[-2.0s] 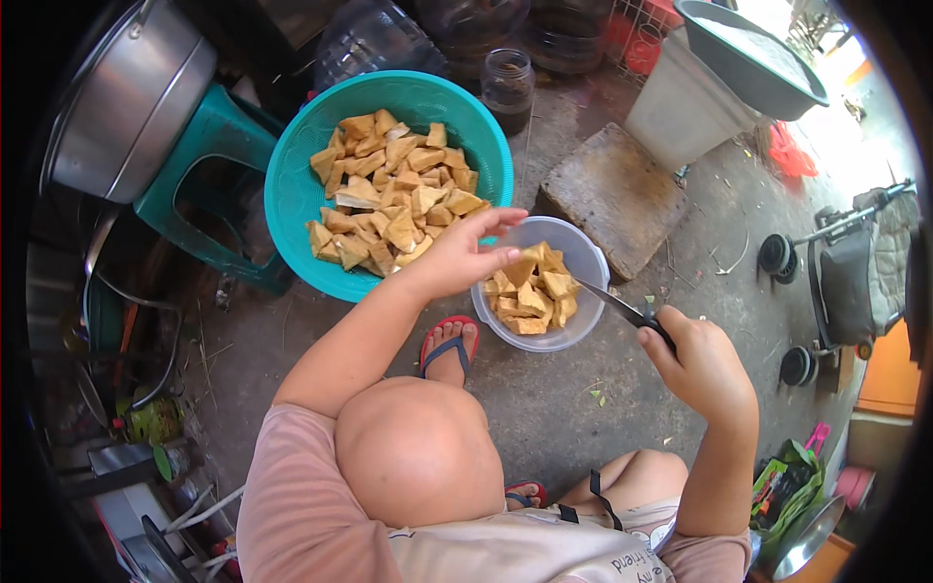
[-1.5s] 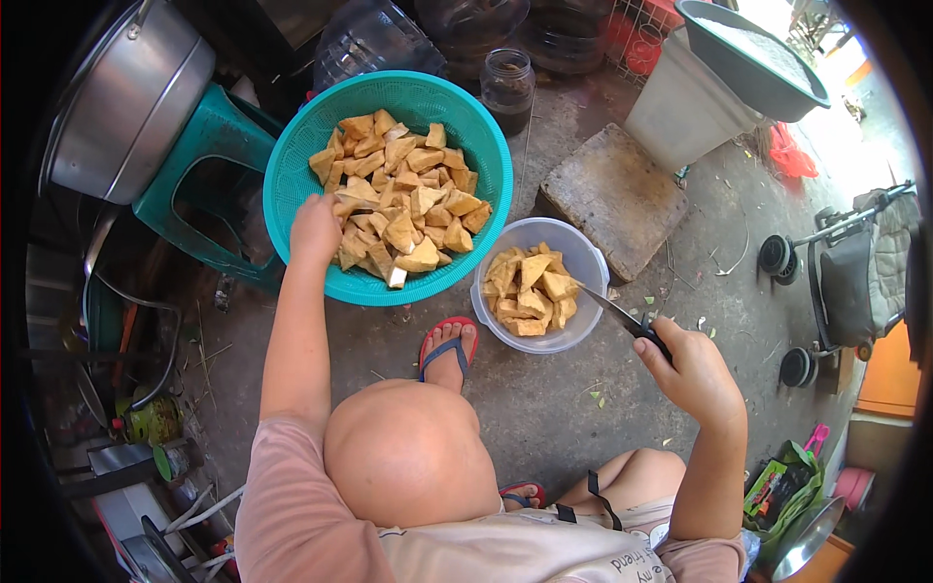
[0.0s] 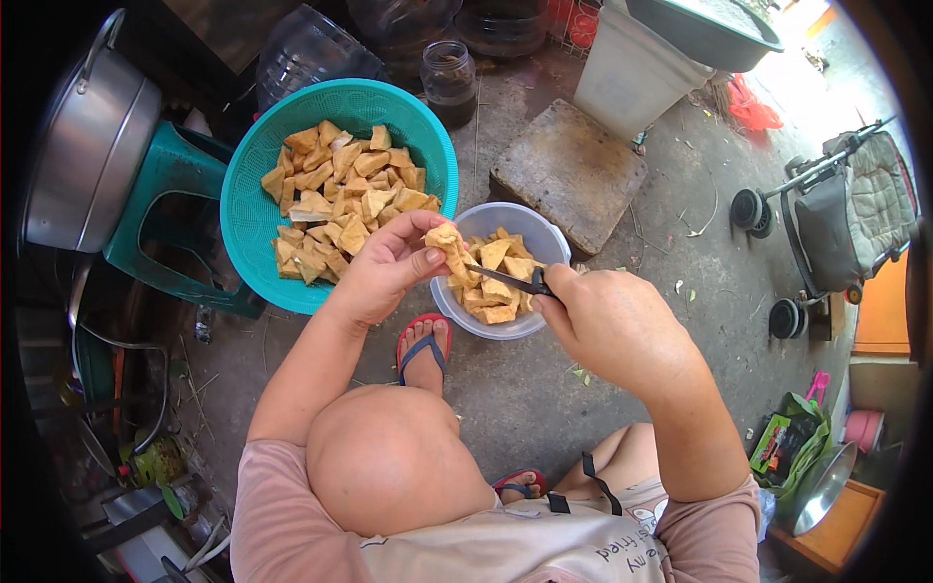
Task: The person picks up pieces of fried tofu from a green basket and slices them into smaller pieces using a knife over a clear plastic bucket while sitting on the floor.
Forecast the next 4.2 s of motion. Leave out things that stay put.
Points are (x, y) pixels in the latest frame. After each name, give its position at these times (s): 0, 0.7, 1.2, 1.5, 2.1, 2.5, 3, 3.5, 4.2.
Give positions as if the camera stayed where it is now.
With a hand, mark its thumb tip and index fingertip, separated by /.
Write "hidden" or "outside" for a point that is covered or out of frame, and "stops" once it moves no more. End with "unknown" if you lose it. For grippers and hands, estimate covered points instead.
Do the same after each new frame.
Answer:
black-handled knife: (522, 284) (583, 303) (561, 301) (541, 293) (493, 272) (494, 282) (568, 299) (574, 302) (489, 278)
fried tofu piece: hidden hidden hidden (324, 241) (412, 256) (428, 261) (476, 264) hidden hidden
fried tofu piece: hidden hidden hidden hidden hidden hidden hidden (347, 263) (420, 260)
left hand: (437, 253)/(443, 226) (314, 257)/(317, 238) (309, 277)/(306, 261) (323, 257)/(318, 233) (408, 270)/(407, 224) (423, 274)/(424, 231) (458, 274)/(455, 226) (341, 274)/(343, 254) (408, 272)/(407, 232)
right hand: (545, 300)/(567, 301) (604, 327)/(632, 331) (582, 324)/(610, 326) (566, 320)/(593, 319) (522, 296)/(549, 295) (514, 300)/(540, 300) (584, 321)/(609, 322) (592, 323)/(616, 328) (516, 298)/(544, 298)

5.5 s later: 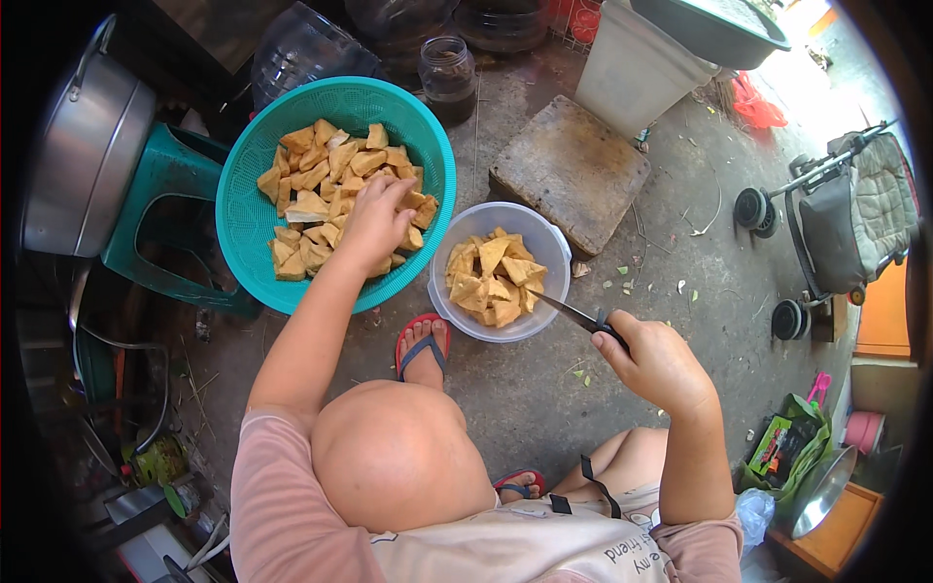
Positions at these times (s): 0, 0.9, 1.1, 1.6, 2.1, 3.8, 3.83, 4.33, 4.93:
black-handled knife: (580, 318) (519, 275) (510, 280) (587, 289) (572, 291) (585, 311) (584, 313) (596, 299) (521, 284)
fried tofu piece: (413, 200) (452, 257) (456, 260) hidden hidden hidden hidden hidden hidden
fried tofu piece: (426, 211) (426, 211) (426, 211) (426, 211) (416, 191) hidden hidden hidden hidden
fried tofu piece: hidden hidden hidden hidden hidden hidden hidden (387, 201) (452, 262)
left hand: (407, 207)/(408, 186) (439, 261)/(448, 222) (445, 266)/(452, 226) (439, 241)/(442, 209) (420, 191)/(417, 179) (465, 264)/(471, 231) (446, 249)/(450, 218) (390, 206)/(393, 185) (452, 273)/(459, 233)
right hand: (598, 337)/(620, 344) (544, 299)/(569, 298) (539, 300)/(563, 301) (604, 315)/(629, 319) (588, 317)/(611, 319) (603, 330)/(626, 334) (603, 333)/(626, 338) (611, 323)/(631, 331) (548, 306)/(571, 305)

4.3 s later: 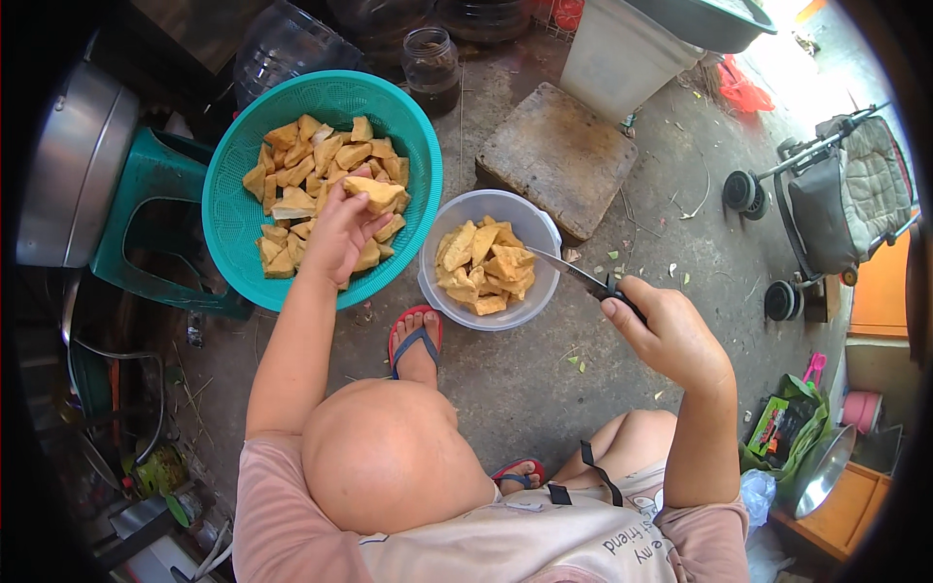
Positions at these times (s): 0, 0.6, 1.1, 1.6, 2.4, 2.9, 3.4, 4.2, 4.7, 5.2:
black-handled knife: (589, 283) (513, 269) (511, 279) (579, 302) (514, 251) (513, 264) (582, 294) (530, 254) (507, 253) (532, 271)
fried tofu piece: (373, 192) (441, 251) (441, 251) (458, 244) hidden hidden hidden hidden hidden hidden
fried tofu piece: hidden hidden hidden hidden hidden hidden hidden (414, 212) (434, 230) (454, 231)
left hand: (377, 198)/(379, 176) (442, 261)/(447, 221) (444, 264)/(450, 225) (402, 218)/(411, 192) (411, 223)/(424, 191) (433, 242)/(443, 208) (459, 239)/(465, 218) (407, 216)/(409, 185) (427, 241)/(431, 200) (447, 238)/(453, 204)
right hand: (605, 306)/(626, 314) (541, 291)/(564, 289) (532, 295)/(556, 292) (598, 322)/(621, 327) (539, 273)/(564, 276) (539, 279)/(562, 280) (601, 314)/(625, 320) (557, 280)/(579, 280) (531, 272)/(557, 273) (563, 291)/(589, 293)

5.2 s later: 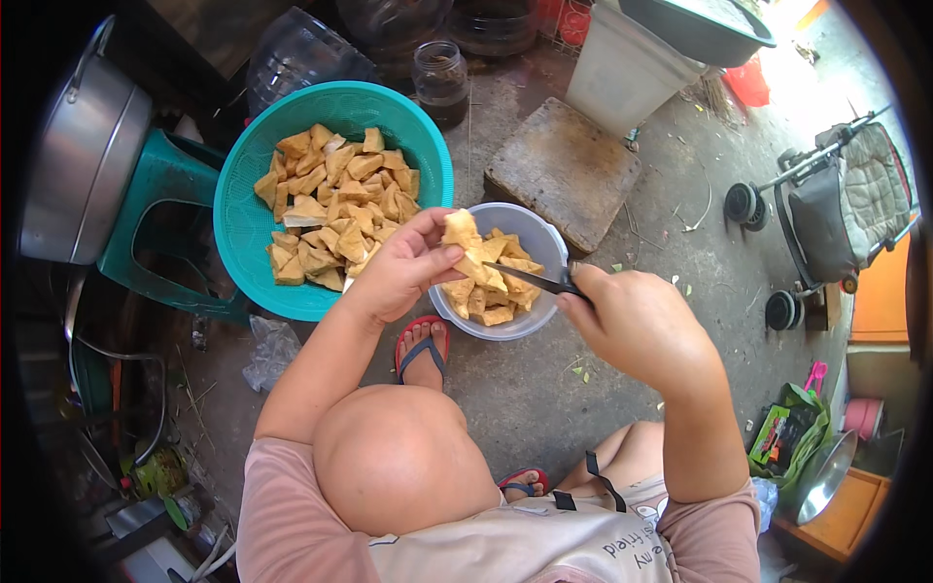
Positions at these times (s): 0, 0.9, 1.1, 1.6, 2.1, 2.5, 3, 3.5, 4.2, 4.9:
black-handled knife: (541, 283) (594, 292) (557, 261) (535, 262) (538, 277) (590, 298) (611, 295) (518, 268) (524, 286) (619, 309)
fried tofu piece: hidden (348, 152) (417, 189) (452, 237) (465, 245) hidden hidden hidden hidden hidden
fried tofu piece: hidden hidden hidden hidden hidden hidden (274, 196) (436, 251) (449, 263) hidden
left hand: (458, 250)/(464, 217) (349, 160)/(345, 146) (393, 188)/(405, 169) (440, 243)/(448, 209) (456, 251)/(460, 220) (437, 222)/(437, 193) (272, 206)/(266, 185) (423, 257)/(425, 221) (444, 275)/(449, 237) (444, 231)/(440, 205)
right hand: (571, 302)/(595, 304) (612, 313)/(636, 323) (579, 284)/(601, 290) (560, 281)/(584, 283) (565, 295)/(587, 298) (611, 320)/(636, 325) (626, 316)/(647, 326) (548, 292)/(571, 288) (551, 305)/(575, 303) (631, 333)/(651, 340)

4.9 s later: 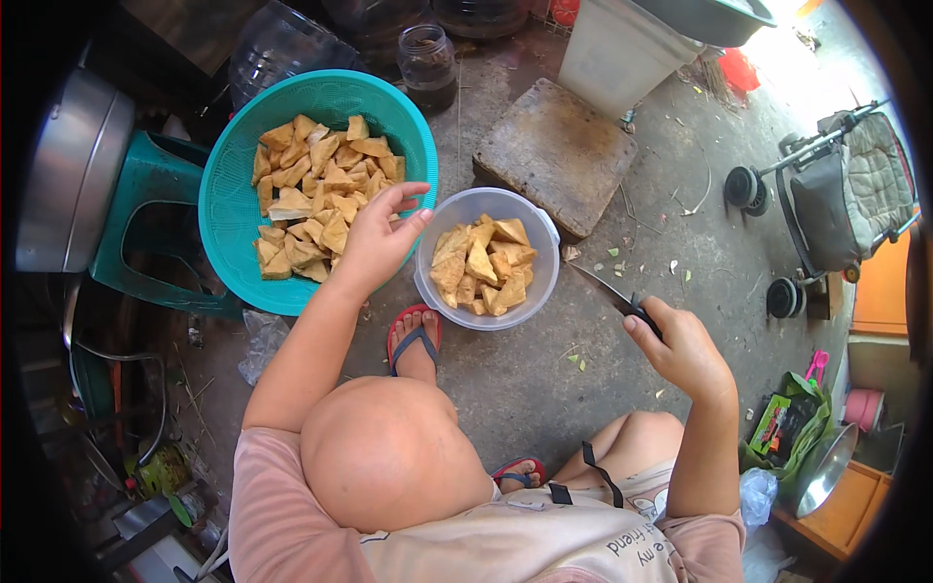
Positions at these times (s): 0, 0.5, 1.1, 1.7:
black-handled knife: (615, 299) (609, 299) (594, 292) (501, 246)
fried tofu piece: hidden hidden (269, 187) (428, 231)
left hand: (431, 217)/(427, 191) (273, 185)/(258, 173) (278, 191)/(255, 176) (409, 235)/(418, 204)
right hand: (627, 324)/(649, 331) (617, 326)/(635, 328) (606, 322)/(626, 322) (530, 268)/(558, 267)

